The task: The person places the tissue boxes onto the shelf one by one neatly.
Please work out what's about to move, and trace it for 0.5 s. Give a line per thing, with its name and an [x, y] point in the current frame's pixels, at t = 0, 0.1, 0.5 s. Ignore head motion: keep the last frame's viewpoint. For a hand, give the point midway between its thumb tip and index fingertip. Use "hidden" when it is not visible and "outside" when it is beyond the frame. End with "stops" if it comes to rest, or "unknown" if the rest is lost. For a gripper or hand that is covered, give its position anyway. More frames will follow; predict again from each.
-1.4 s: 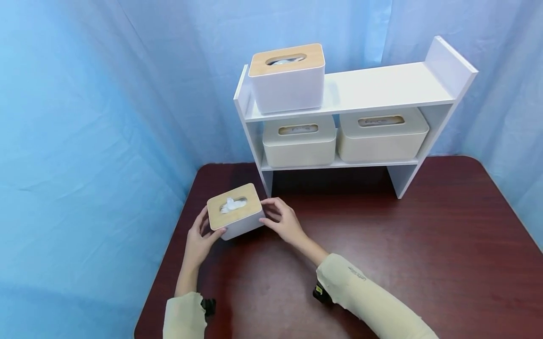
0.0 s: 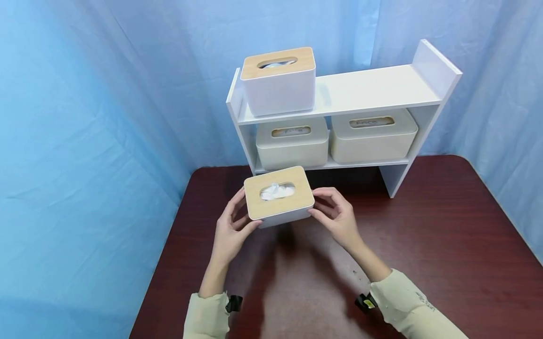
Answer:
white tissue box with wooden lid: [279, 196] [284, 193] [307, 178]
left hand: [259, 203] [263, 201] [281, 191]
right hand: [314, 202] [320, 200] [344, 187]

